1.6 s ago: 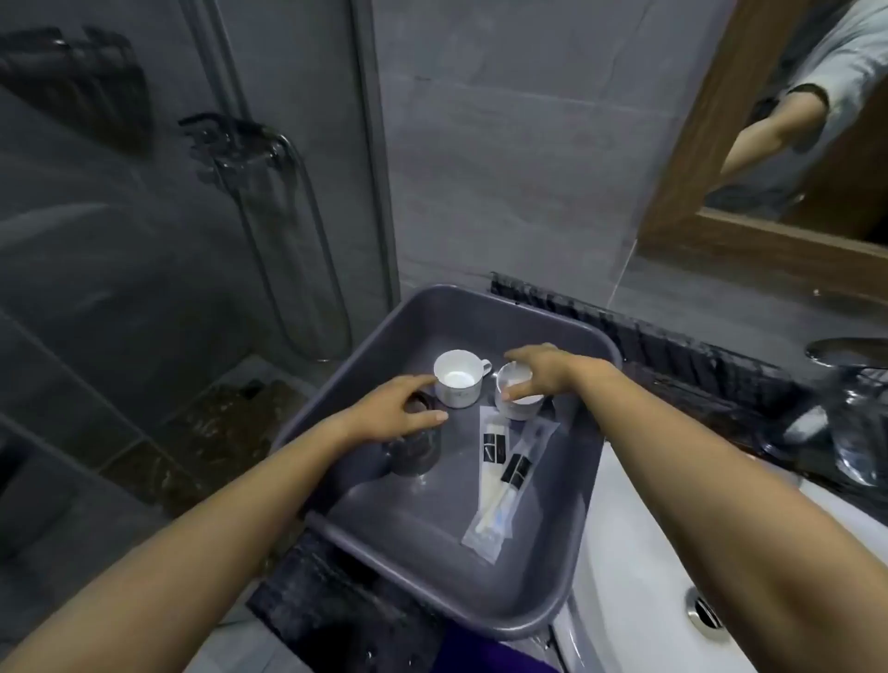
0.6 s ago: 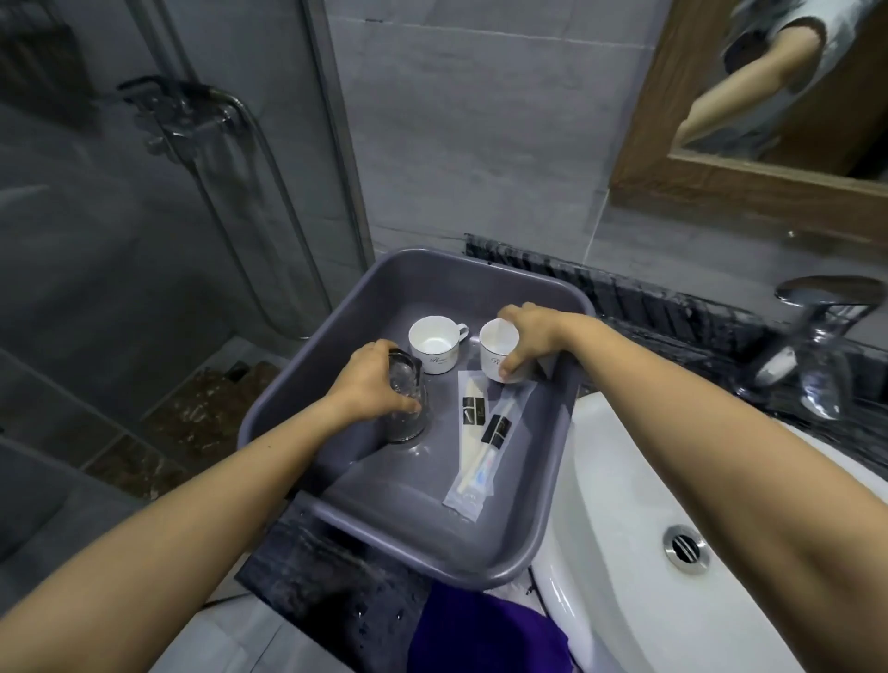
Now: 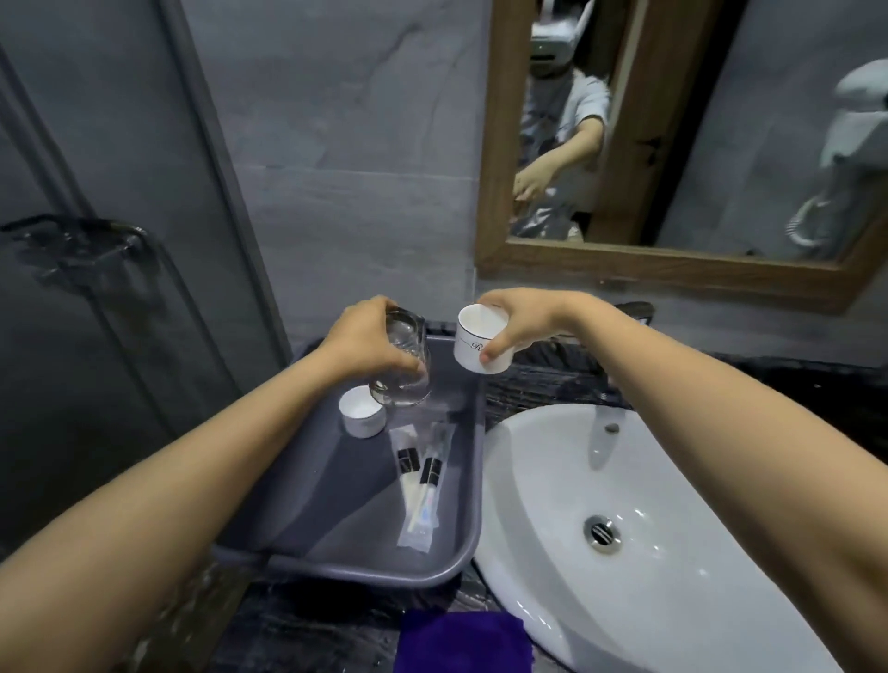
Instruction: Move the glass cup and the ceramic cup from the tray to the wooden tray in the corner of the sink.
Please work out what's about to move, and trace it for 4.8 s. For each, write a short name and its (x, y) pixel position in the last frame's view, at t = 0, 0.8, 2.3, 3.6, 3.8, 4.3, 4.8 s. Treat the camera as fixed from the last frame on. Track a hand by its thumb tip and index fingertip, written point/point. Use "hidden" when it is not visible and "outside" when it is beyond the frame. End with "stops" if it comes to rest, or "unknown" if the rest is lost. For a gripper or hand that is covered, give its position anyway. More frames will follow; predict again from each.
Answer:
clear faceted glass tumbler: (401, 361) (756, 400) (837, 373) (845, 370) stops
white ceramic cup: (483, 339) (879, 417) outside outside outside outside outside
left hand: (424, 369)/(401, 317) (792, 415)/(746, 344) (866, 386)/(831, 346) (863, 386)/(835, 322) (869, 372)/(845, 321) outside outside
right hand: (483, 358)/(477, 325) (858, 437)/(835, 384) outside outside outside outside outside

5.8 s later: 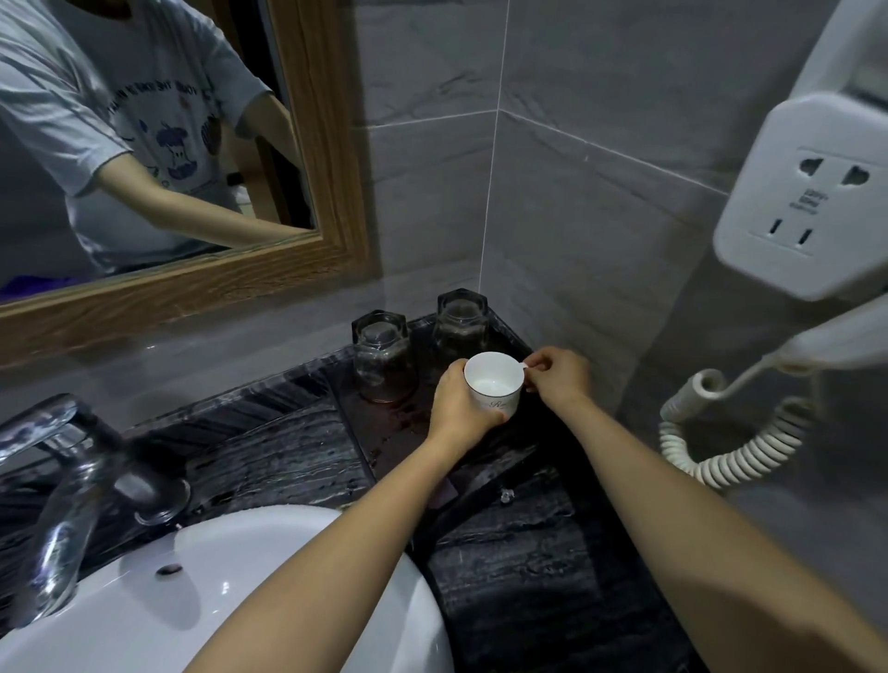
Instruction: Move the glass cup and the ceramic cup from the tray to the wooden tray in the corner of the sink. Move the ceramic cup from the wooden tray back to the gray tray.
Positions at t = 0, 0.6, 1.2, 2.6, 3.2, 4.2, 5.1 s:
left hand: (517, 405)/(476, 363) (504, 414)/(459, 355) (416, 498)/(394, 465) outside outside outside outside
right hand: (526, 373)/(524, 372) (527, 374)/(531, 361) (493, 517)/(509, 471) outside outside outside outside

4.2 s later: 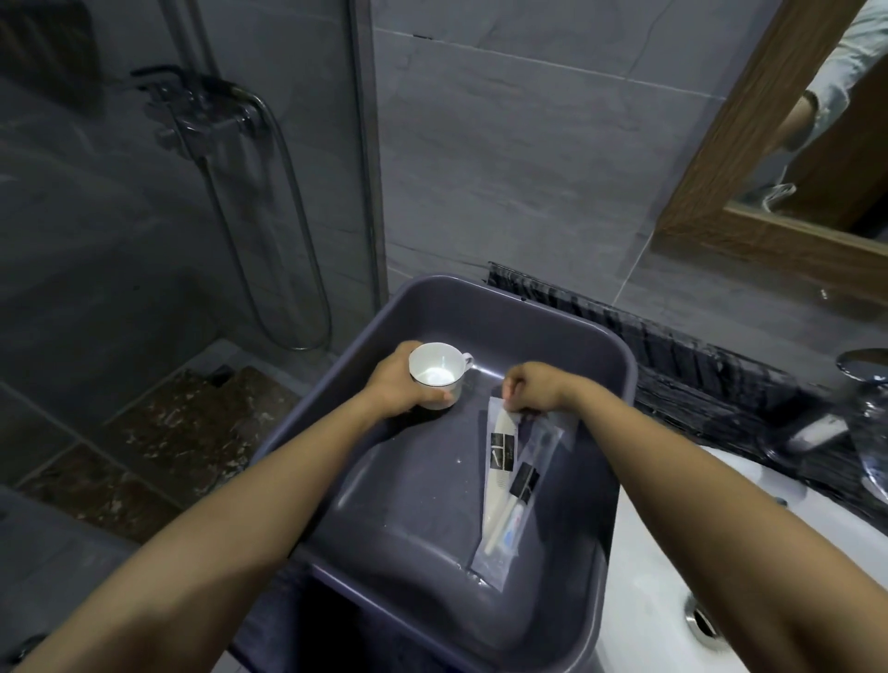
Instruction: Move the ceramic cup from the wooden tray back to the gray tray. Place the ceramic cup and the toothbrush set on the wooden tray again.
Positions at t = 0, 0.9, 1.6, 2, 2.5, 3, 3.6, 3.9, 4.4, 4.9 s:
white ceramic cup: (437, 375) (435, 356) (446, 379) (448, 374) (453, 370) (551, 295) outside outside outside outside
wrapped cream comb packet: (499, 465) (511, 430) (514, 479) (509, 476) (507, 472) (671, 371) outside outside outside outside
wrapped toothbrush packet: (518, 502) (518, 502) (518, 502) (501, 518) (507, 526) hidden hidden hidden hidden hidden
left hand: (453, 395)/(432, 352) (451, 379)/(429, 331) (458, 400)/(441, 352) (461, 395)/(443, 349) (465, 396)/(446, 341) (567, 328)/(555, 267) outside outside outside outside
right hand: (510, 407)/(507, 403) (527, 357)/(525, 360) (534, 416)/(545, 414) (530, 422)/(531, 414) (527, 407)/(524, 399) (681, 273)/(697, 277) outside outside outside outside

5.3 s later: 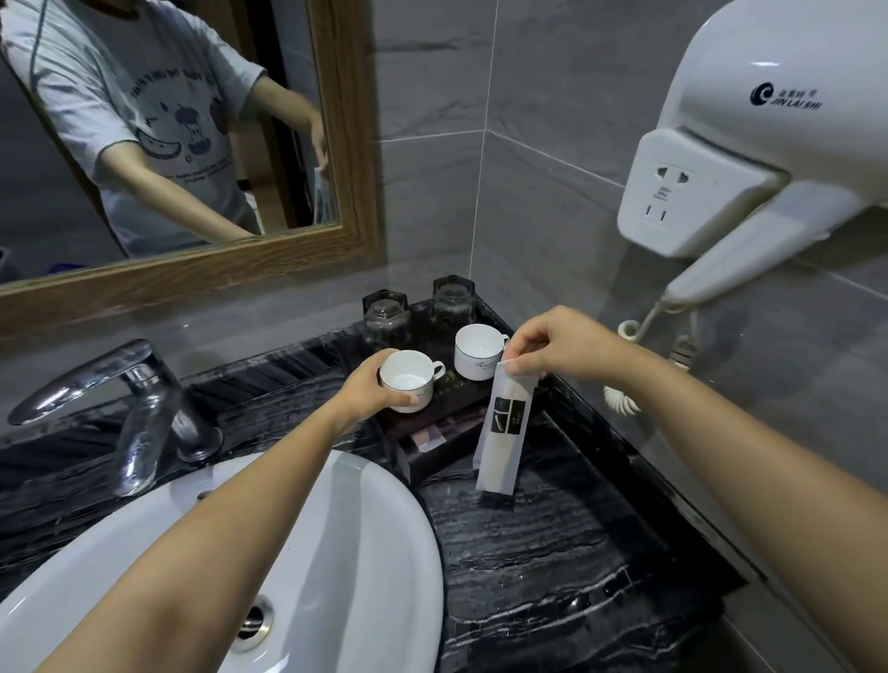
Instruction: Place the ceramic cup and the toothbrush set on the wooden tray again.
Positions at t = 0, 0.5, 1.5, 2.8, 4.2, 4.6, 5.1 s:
wrapped cream comb packet: (505, 429) (502, 432) (421, 400) (422, 451) (483, 444) (480, 438) (501, 429)
wrapped toothbrush packet: hidden hidden (415, 430) (434, 477) (491, 470) (481, 467) (459, 461)
dark wooden drawer with knob: (461, 437) (461, 437) (461, 437) (483, 447) (503, 466) stops
left hand: (418, 402)/(411, 362) (424, 400)/(401, 346) (430, 369)/(438, 358) (416, 412)/(418, 413) (460, 416)/(467, 414) (460, 422)/(461, 412) (433, 425)/(435, 416)
right hand: (505, 370)/(503, 367) (503, 374)/(501, 372) (425, 318)/(422, 320) (510, 453)/(504, 451) (479, 443)/(483, 445) (481, 434)/(481, 434) (496, 418)/(497, 420)

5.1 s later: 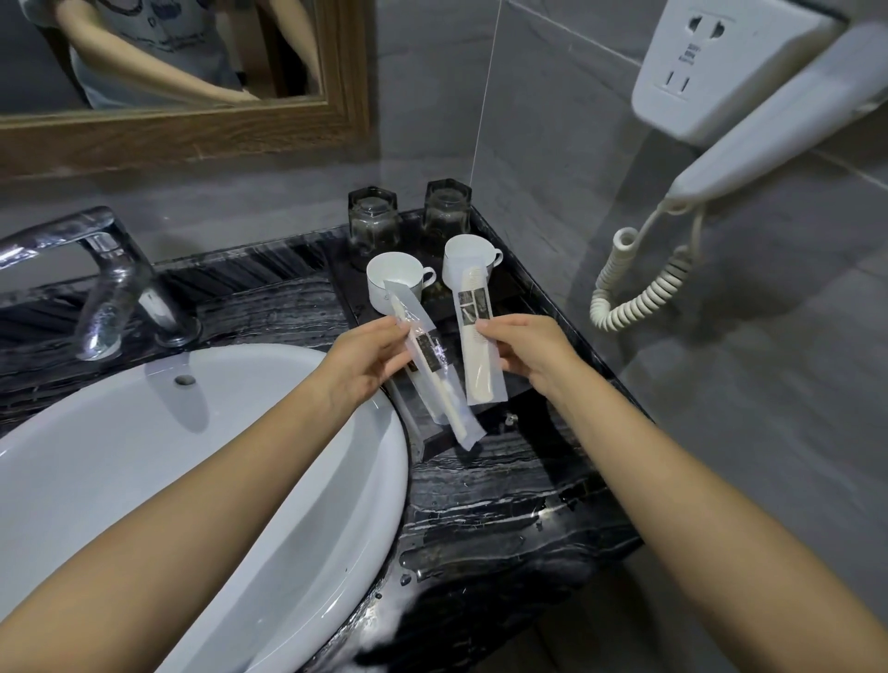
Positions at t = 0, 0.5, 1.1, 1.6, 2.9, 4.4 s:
wrapped cream comb packet: (479, 337) (494, 370) (463, 368) (453, 369) (451, 370) (460, 371)
wrapped toothbrush packet: (434, 366) (397, 343) (376, 333) (372, 330) (377, 337) (480, 318)
left hand: (410, 327)/(413, 319) (364, 303)/(368, 293) (343, 298)/(347, 288) (339, 297)/(343, 284) (348, 306)/(352, 292) (441, 277)/(439, 276)
right hand: (475, 325)/(476, 328) (488, 364)/(498, 364) (455, 354)/(469, 358) (465, 354)/(468, 354) (468, 354)/(471, 348) (510, 333)/(503, 335)

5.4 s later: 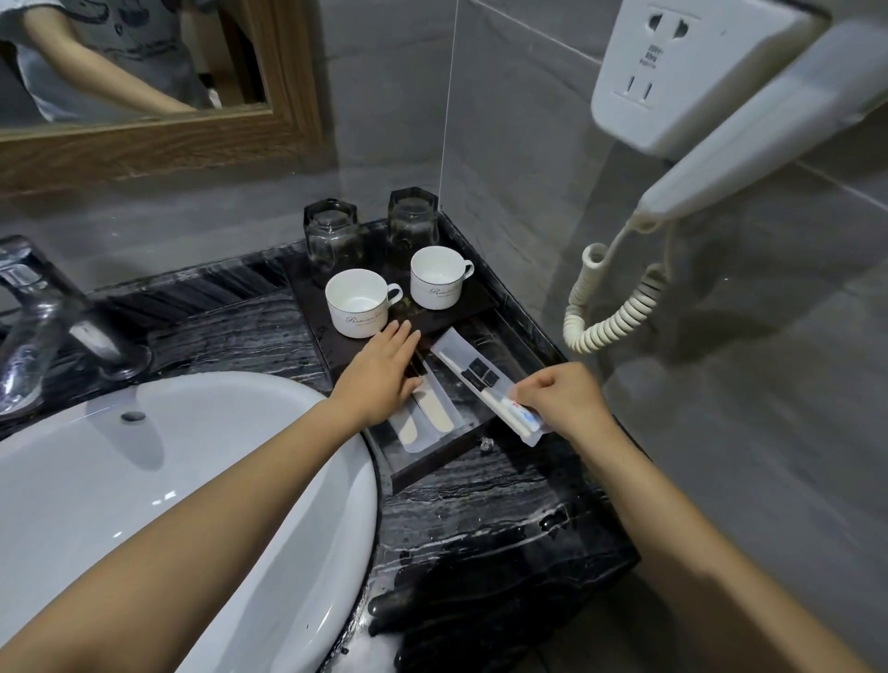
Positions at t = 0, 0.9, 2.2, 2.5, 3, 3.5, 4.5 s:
wrapped toothbrush packet: (490, 386) (452, 371) (449, 371) (448, 372) (451, 371) (458, 385) (458, 385)
dark wooden drawer with knob: (461, 397) (461, 397) (461, 397) (461, 397) (461, 397) (458, 391) (432, 355)
left hand: (420, 373)/(414, 324) (412, 381)/(414, 325) (412, 385)/(415, 327) (412, 385)/(415, 326) (411, 386)/(414, 326) (378, 390)/(382, 340) (375, 393)/(354, 345)
right hand: (521, 393)/(519, 406) (469, 380)/(474, 378) (466, 367)/(471, 357) (447, 375)/(446, 352) (458, 367)/(458, 349) (484, 447)/(496, 442) (438, 376)/(446, 383)

